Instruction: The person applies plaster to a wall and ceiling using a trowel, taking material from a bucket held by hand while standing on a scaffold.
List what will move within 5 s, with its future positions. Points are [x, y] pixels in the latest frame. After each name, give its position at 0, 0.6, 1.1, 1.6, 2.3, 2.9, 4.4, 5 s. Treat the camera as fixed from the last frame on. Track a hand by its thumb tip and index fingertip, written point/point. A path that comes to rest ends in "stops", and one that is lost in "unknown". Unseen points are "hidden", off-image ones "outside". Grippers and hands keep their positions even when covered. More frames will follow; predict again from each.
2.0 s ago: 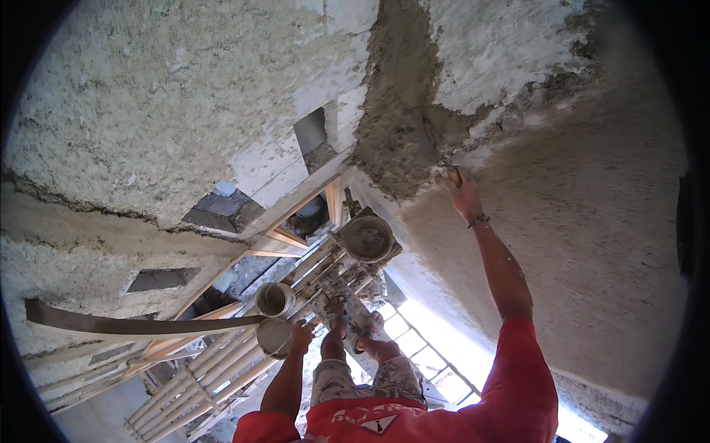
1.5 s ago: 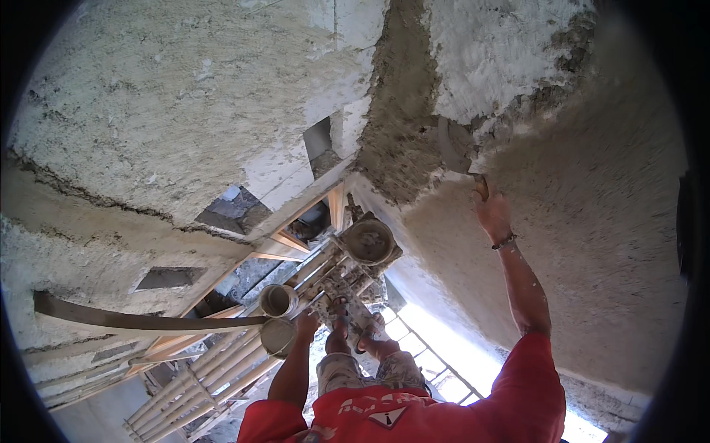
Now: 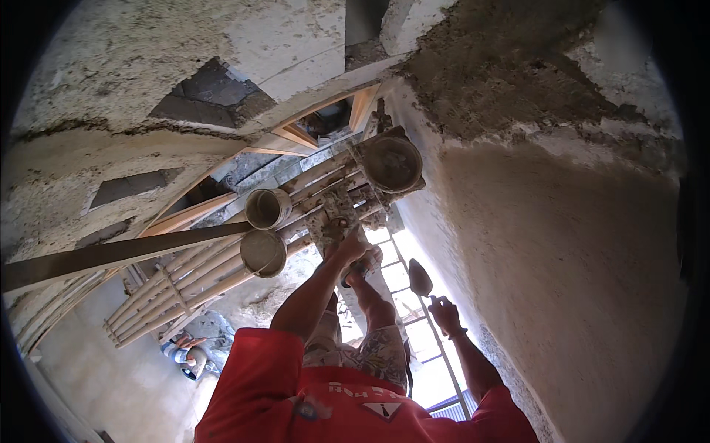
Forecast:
metal trowel with wooden handle: [423, 286] [424, 165] [402, 172] [408, 181] [440, 198] hidden [633, 398] [636, 134]
left hand: [370, 244]/[359, 220] [400, 189]/[388, 189] [396, 190]/[389, 188] [395, 189]/[386, 185] [289, 239]/[284, 234] [286, 276]/[281, 268] [270, 260]/[269, 255] [283, 266]/[281, 260]
right hand: [430, 307]/[433, 298] [432, 178]/[431, 172] [407, 183]/[407, 182] [412, 194]/[415, 188] [493, 268]/[509, 224] unknown

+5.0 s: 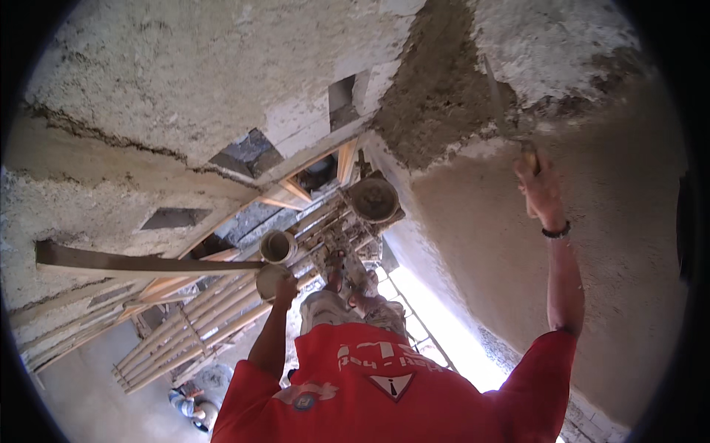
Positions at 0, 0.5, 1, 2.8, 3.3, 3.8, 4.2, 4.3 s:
metal trowel with wooden handle: [505, 120] [404, 218] [383, 200] [375, 125] [528, 68] [425, 90] [485, 77] [485, 77]
left hand: [299, 275]/[296, 273] [375, 280]/[371, 270] [382, 275]/[378, 270] [345, 254]/[338, 248] [301, 277]/[298, 274] [277, 304]/[274, 301] [283, 287]/[281, 284] [282, 285]/[279, 282]
right hand: [514, 167]/[519, 156] [413, 227]/[415, 224] [393, 203]/[395, 203] [459, 165]/[451, 131] [547, 100]/[548, 97] [437, 110]/[444, 106] [495, 109]/[506, 101] [495, 109]/[505, 100]

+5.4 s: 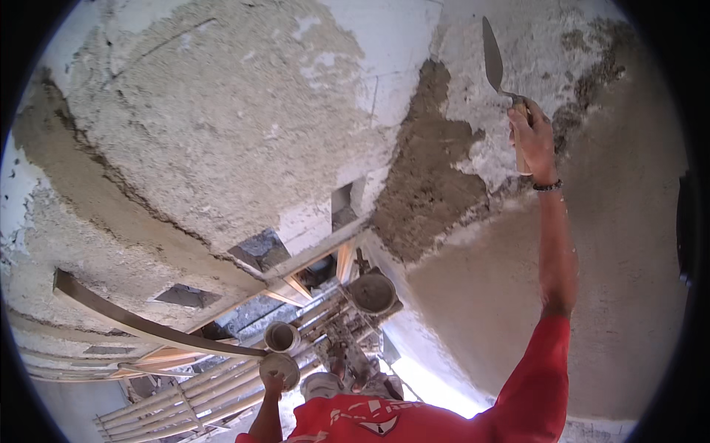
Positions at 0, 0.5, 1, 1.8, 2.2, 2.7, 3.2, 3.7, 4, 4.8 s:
metal trowel with wooden handle: [500, 83] [424, 371] [413, 435] [414, 418] [421, 344] [392, 354] [403, 335] [387, 331] [391, 321] [391, 204]
dark plaster bucket with wire handle: [373, 293] [373, 293] [373, 293] [382, 295] [394, 315] [397, 328] [405, 324] [398, 329] [387, 335] [344, 348]
left hand: [282, 373]/[277, 369] [349, 354]/[345, 348] [396, 328]/[385, 328] [366, 311]/[362, 305] [369, 339]/[368, 335] [364, 355]/[363, 343] [362, 336]/[360, 322] [358, 338]/[355, 322] [352, 340]/[349, 324] [314, 354]/[306, 336]
right hand: [511, 118]/[512, 111] [431, 383]/[435, 381] outside [414, 428]/[417, 428] [431, 360]/[431, 357] [412, 362]/[410, 358] [430, 345]/[430, 335] [405, 349]/[406, 343] [414, 345]/[417, 335] [453, 221]/[442, 205]

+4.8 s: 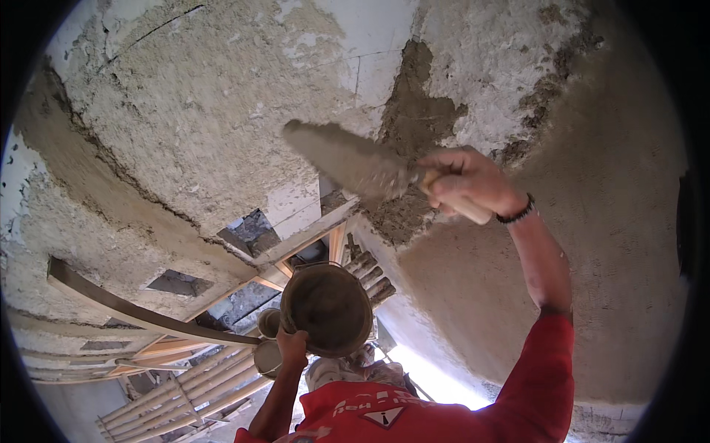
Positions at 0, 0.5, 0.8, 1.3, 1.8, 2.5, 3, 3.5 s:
metal trowel with wooden handle: [372, 168] [423, 207] [390, 268] [379, 304] [372, 282] [445, 233] [383, 300] [379, 289]
dark plaster bucket with wire handle: [326, 310] [331, 309] [353, 294] [366, 297] [348, 320] [348, 306] [375, 297] [363, 303]
left hand: [304, 332]/[296, 314] [308, 330]/[303, 313] [328, 317]/[323, 300] [339, 316]/[336, 299] [322, 326]/[317, 311] [322, 325]/[317, 308] [347, 314]/[344, 298] [334, 320]/[330, 301]
right hand: [435, 183]/[424, 170] [455, 224]/[453, 214] [420, 287]/[415, 276] [406, 325]/[405, 311] [431, 304]/[426, 275] [483, 259]/[480, 241] [409, 320]/[405, 312] [420, 309]/[416, 292]

